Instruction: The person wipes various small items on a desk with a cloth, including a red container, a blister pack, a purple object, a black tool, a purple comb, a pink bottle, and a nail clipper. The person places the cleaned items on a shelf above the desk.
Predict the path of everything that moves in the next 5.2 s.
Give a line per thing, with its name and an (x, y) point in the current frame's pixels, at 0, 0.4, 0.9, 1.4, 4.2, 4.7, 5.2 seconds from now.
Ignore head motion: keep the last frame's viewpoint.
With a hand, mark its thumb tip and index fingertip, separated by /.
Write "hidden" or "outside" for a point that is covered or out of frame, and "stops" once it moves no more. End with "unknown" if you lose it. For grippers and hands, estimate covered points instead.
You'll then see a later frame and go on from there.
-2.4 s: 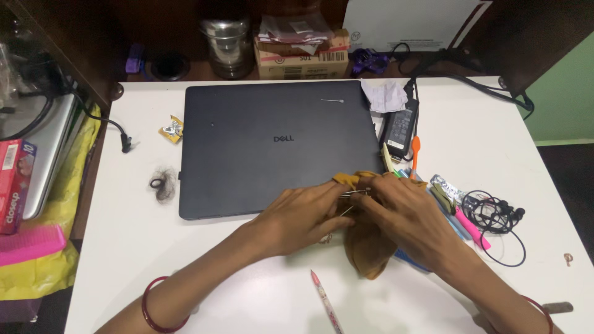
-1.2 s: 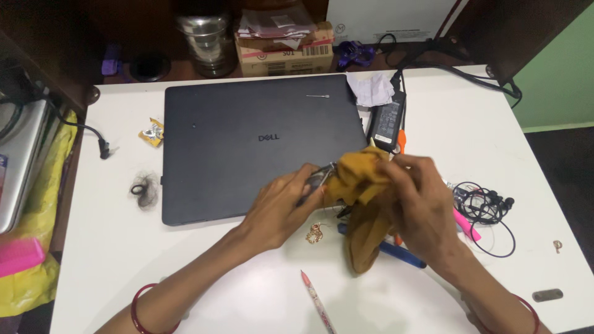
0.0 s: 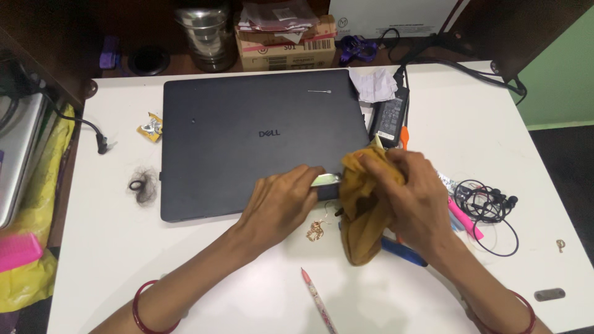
mustard yellow cloth: (365, 204) (355, 215) (354, 226) (355, 214) (359, 226) (359, 223) (355, 229)
silver nail clipper: (324, 180) (322, 187) (316, 187) (304, 159) hidden hidden hidden
left hand: (314, 192)/(321, 172) (319, 199)/(320, 179) (311, 197)/(318, 182) (314, 167)/(318, 180) unknown
right hand: (375, 188)/(363, 158) (360, 204)/(341, 173) (343, 214)/(323, 186) (362, 193)/(354, 170) (344, 223)/(321, 202) (342, 224)/(322, 201) (346, 221)/(320, 201)

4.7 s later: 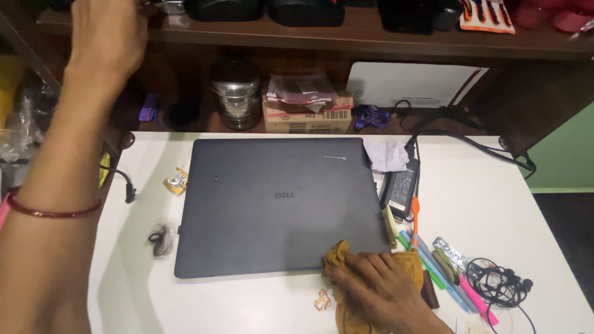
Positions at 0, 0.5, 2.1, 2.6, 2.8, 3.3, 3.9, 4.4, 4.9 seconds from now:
mustard yellow cloth: (369, 289) (362, 295) (357, 301) (356, 300) (357, 299) (406, 274) (409, 328) outside outside
right hand: (352, 289)/(333, 264) (355, 286)/(331, 264) (353, 286)/(337, 258) (356, 287)/(335, 258) (353, 283)/(332, 258) (425, 253)/(418, 234) outside (339, 296)/(320, 275) (321, 298)/(317, 279)

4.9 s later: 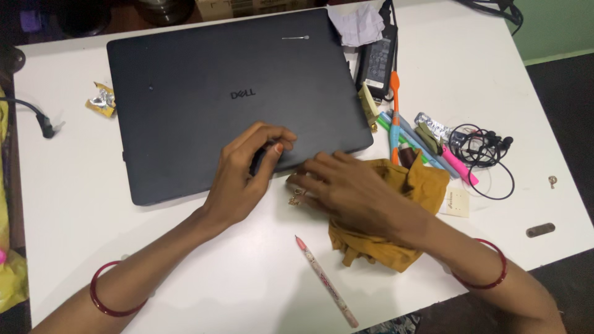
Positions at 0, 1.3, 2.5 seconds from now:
gold chain necklace: (297, 196) (289, 121) (334, 160)
left hand: (279, 147)/(290, 140) (246, 105)/(251, 101) (320, 183)/(326, 150)
right hand: (304, 202)/(297, 184) (351, 148)/(338, 158) (360, 159)/(361, 167)

